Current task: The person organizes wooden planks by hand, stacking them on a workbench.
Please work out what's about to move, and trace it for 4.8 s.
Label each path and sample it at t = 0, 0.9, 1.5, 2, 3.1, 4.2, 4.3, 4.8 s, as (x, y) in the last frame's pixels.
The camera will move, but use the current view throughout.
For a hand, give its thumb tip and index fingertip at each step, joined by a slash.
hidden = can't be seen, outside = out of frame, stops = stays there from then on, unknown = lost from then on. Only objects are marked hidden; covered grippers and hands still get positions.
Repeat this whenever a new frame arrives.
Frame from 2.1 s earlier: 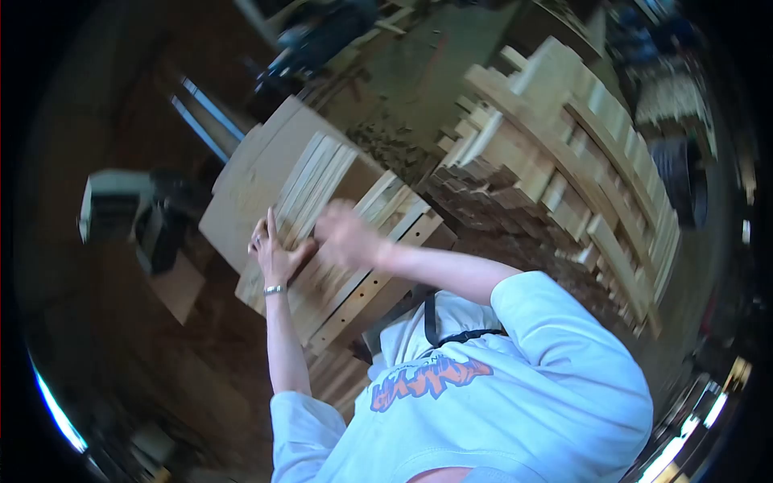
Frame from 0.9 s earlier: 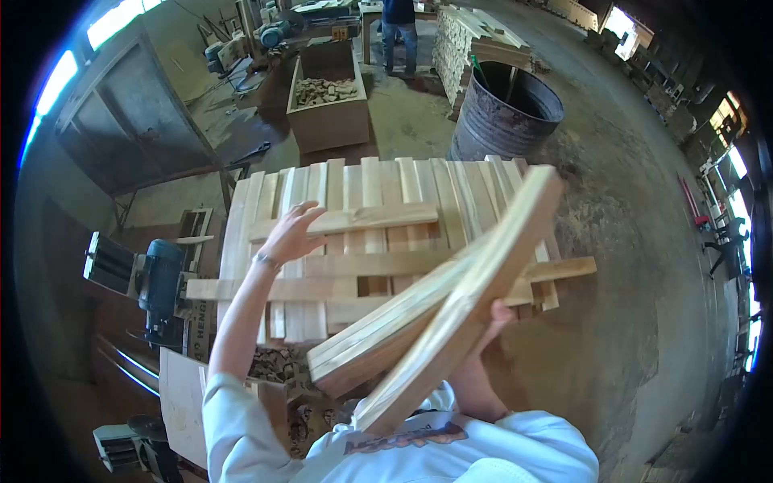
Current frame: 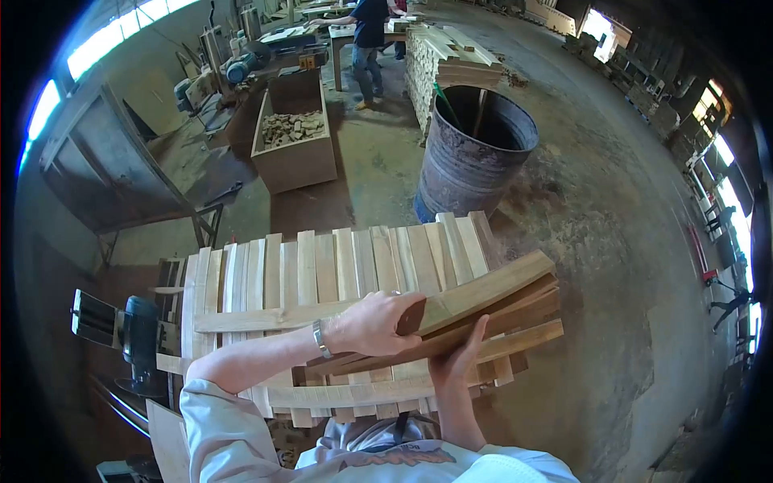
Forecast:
bundle of wooden planks: (465, 320) (470, 371) (459, 366) (474, 323) (372, 320) hidden hidden hidden
wooden plank: hidden (446, 277) (444, 270) (426, 276) (426, 276) (410, 292) stops
wooden plank: hidden hidden hidden (486, 238) (437, 240) stops
wooden plank: hidden hidden hidden hidden (243, 265) (223, 266) stops
wooden plank: hidden hidden hidden hidden hidden (331, 272) (330, 273) (318, 236)
left hand: (416, 339)/(420, 296) (395, 294)/(408, 265) (392, 289)/(398, 265) (430, 268)/(429, 235) (196, 277)/(205, 259) (290, 293)/(293, 265) (292, 290)/(292, 263) (296, 250)/(297, 229)
right hand: (488, 317)/(460, 301) (517, 392)/(503, 335) (519, 384)/(499, 324) (515, 318)/(493, 296) (419, 293)/(405, 284) (408, 304)/(402, 281) (403, 303)/(400, 280) (366, 282)/(362, 215)

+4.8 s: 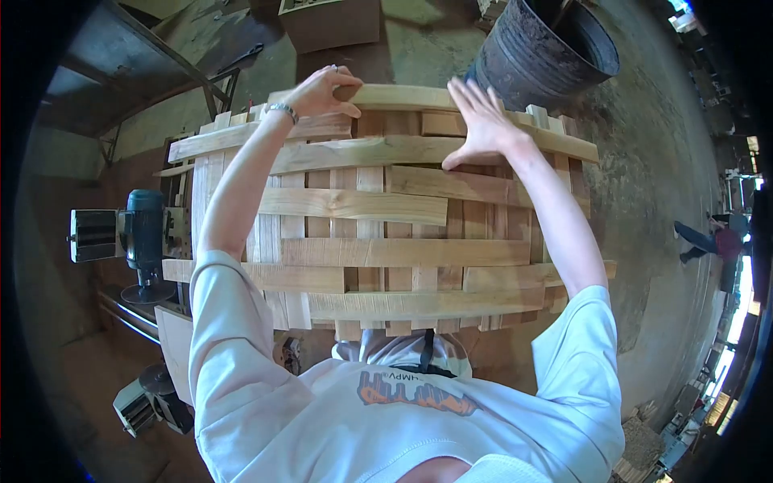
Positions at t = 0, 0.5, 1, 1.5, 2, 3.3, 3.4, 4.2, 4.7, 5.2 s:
wooden plank: (405, 98) (401, 102) (445, 122) (445, 122) hidden hidden hidden hidden hidden hidden
bundle of wooden slats: hidden hidden hidden hidden hidden (295, 425) (295, 426) (294, 465) outside (251, 474)
bundle of wooden slats: hidden hidden hidden hidden hidden (430, 428) (435, 429) (417, 470) outside outside
left hand: (357, 113)/(359, 86) (337, 161)/(355, 87) (334, 161)/(353, 89) (353, 222)/(359, 191) outside (435, 433)/(438, 422) (439, 430)/(441, 423) (425, 476)/(427, 462) outside outside
right hand: (447, 166)/(452, 83) (449, 163)/(451, 94) (480, 199)/(493, 169) (518, 210)/(516, 183) (385, 448)/(368, 435) (292, 439)/(296, 426) (294, 437)/(302, 428) outside/(297, 474) outside outside/(233, 478)

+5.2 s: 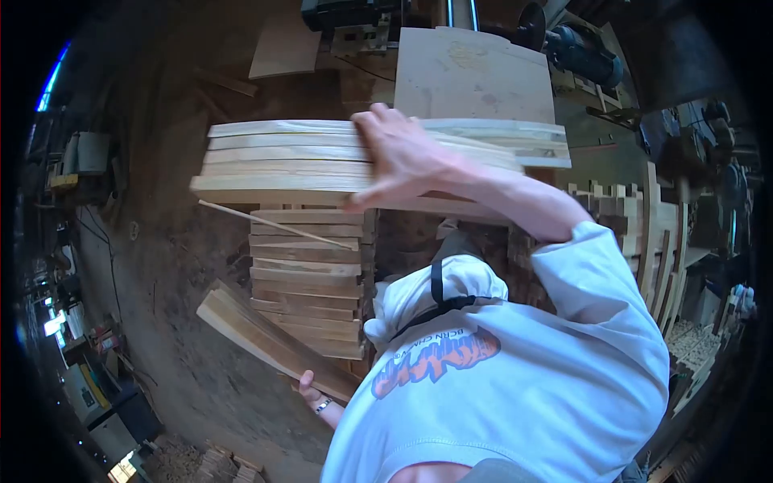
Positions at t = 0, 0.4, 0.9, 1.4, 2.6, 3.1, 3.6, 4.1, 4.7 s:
bundle of pale wooden planks: (513, 138) (513, 138) (513, 138) (479, 141) (672, 231) (669, 215) (667, 204) stops
bundle of wooden slats: (356, 163) (468, 100) stops
bundle of wooden slats: (275, 342) (326, 270) (363, 229) (335, 197) (517, 212) (516, 216) (513, 165) (481, 157) (473, 170)
left hand: (309, 374)/(290, 347) (372, 319)/(341, 287) (391, 278)/(354, 234) (357, 263)/(326, 209) (530, 262)/(497, 201) (527, 270)/(496, 211) (499, 195)/(498, 130) (471, 144)/(457, 103) (374, 137)/(382, 142)
right hand: (354, 203)/(362, 127) (474, 98)/(469, 61) (472, 95)/(482, 83) (503, 168)/(484, 116) (700, 230)/(688, 217) (694, 216)/(679, 207) (707, 259)/(705, 258) (571, 148)/(560, 151) (565, 162)/(553, 166)

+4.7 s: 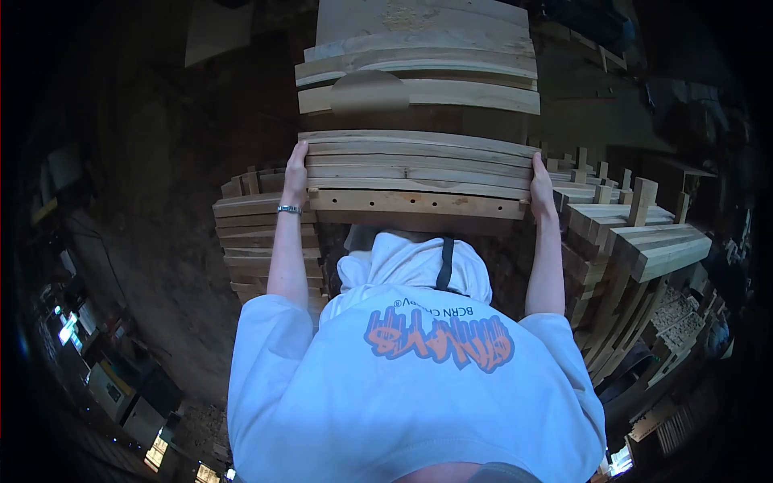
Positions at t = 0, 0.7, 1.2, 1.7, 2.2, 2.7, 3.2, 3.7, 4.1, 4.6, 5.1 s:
bundle of wooden slats: (417, 76) (417, 76) (417, 76) (417, 76) (424, 77) (420, 108) (422, 106) (421, 104) (422, 105) (422, 97) (417, 115)
sliding wooden saw table: (419, 117) (419, 117) (419, 117) (419, 117) (419, 117) (419, 117) (419, 117) (419, 117) (419, 117) (414, 91) (405, 122)
left hand: (298, 142)/(313, 138) (292, 92)/(303, 97) (313, 128)/(305, 108) (304, 120)/(308, 116) (310, 88)/(306, 71) (307, 102)/(305, 102) (318, 61)/(314, 56) (300, 91)/(304, 89) (302, 138)/(308, 136) (306, 145)/(316, 143) (338, 164)/(318, 147)
right hand: (539, 153)/(526, 150) (559, 95)/(539, 102) (533, 129)/(535, 125) (537, 129)/(529, 133) (535, 96)/(532, 91) (537, 114)/(531, 117) (527, 53)/(533, 52) (535, 100)/(528, 107) (530, 147)/(523, 153) (534, 165)/(525, 162) (399, 182)/(427, 153)

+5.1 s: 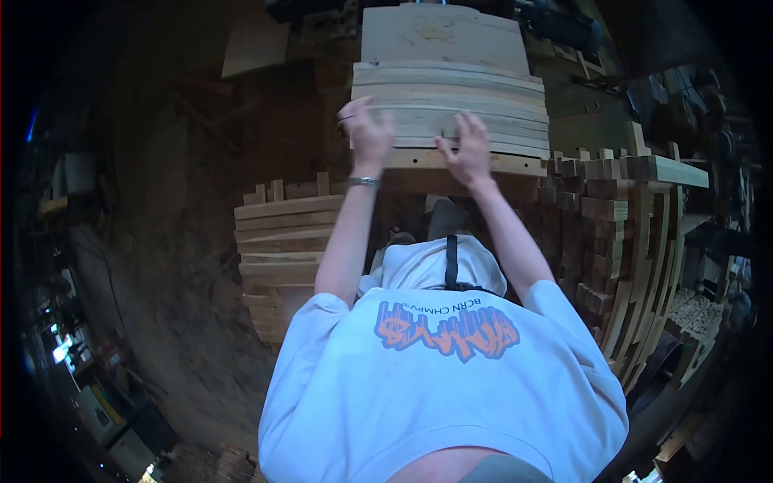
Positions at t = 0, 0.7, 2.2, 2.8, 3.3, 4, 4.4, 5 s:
bundle of wooden slats: (449, 85) (445, 31) outside (451, 57) (453, 73) (473, 126) (495, 130) (675, 230)
bundle of wooden slats: (447, 127) (446, 65) outside (451, 95) (463, 131) (608, 267) (597, 304) (664, 255)
sliding wooden saw table: (447, 72) (440, 10) outside (445, 57) (442, 85) stops
left hand: (389, 113)/(373, 99) (453, 25)/(439, 13) outside (458, 63)/(455, 39) (443, 97)/(454, 52) (444, 148)/(465, 103) (452, 144)/(479, 99) (689, 236)/(670, 207)
right hand: (438, 140)/(460, 115) (431, 67)/(447, 51) outside (491, 71)/(510, 68) (500, 64)/(517, 64) (551, 256)/(572, 240) (620, 342)/(628, 300) (694, 267)/(688, 235)

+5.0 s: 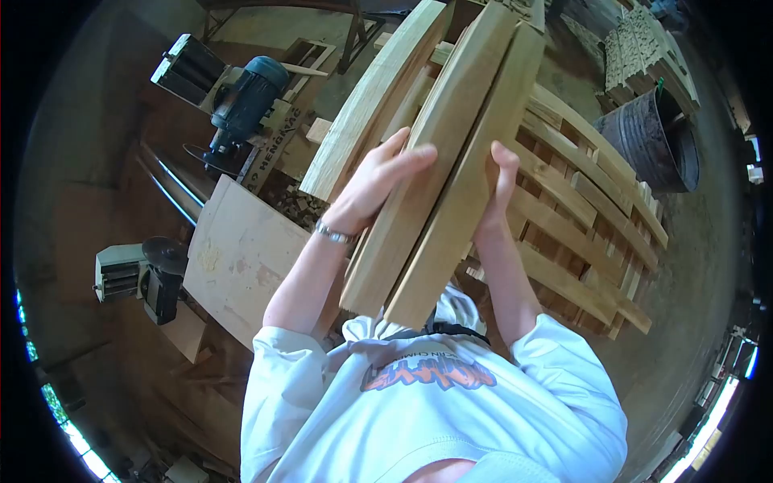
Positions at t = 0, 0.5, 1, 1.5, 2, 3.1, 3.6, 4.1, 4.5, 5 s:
bundle of pale wooden planks: (372, 97) (372, 97) (375, 105) (372, 112) (398, 107) hidden hidden hidden hidden (242, 236)
bundle of wooden slats: (429, 157) (426, 115) (422, 113) (406, 117) (441, 108) hidden hidden hidden hidden hidden
bundle of wooden slats: (471, 175) (462, 136) (459, 134) (448, 126) (480, 117) hidden hidden hidden hidden hidden
bundle of wooden planks: hidden hidden hidden hidden hidden (298, 391) (298, 391) (292, 392) (276, 421) (228, 325)
bundle of wooden planks: hidden hidden hidden hidden hidden (397, 441) (397, 441) (406, 437) (387, 470) (240, 431)
left hand: (428, 158)/(406, 136) (429, 106)/(425, 107) (380, 80)/(379, 77) (369, 82)/(370, 82) (353, 215)/(312, 194) (375, 431)/(373, 431) (407, 442)/(418, 437) (413, 431)/(415, 427) (401, 465)/(405, 463) (272, 444)/(255, 442)
right hand: (502, 146)/(453, 126) (475, 115)/(459, 117) (483, 130)/(446, 113) (480, 95)/(464, 84) outside/(469, 1) (334, 414)/(331, 403) (293, 392)/(296, 381) (291, 390)/(295, 379) (272, 417)/(281, 413) (251, 308)/(217, 295)

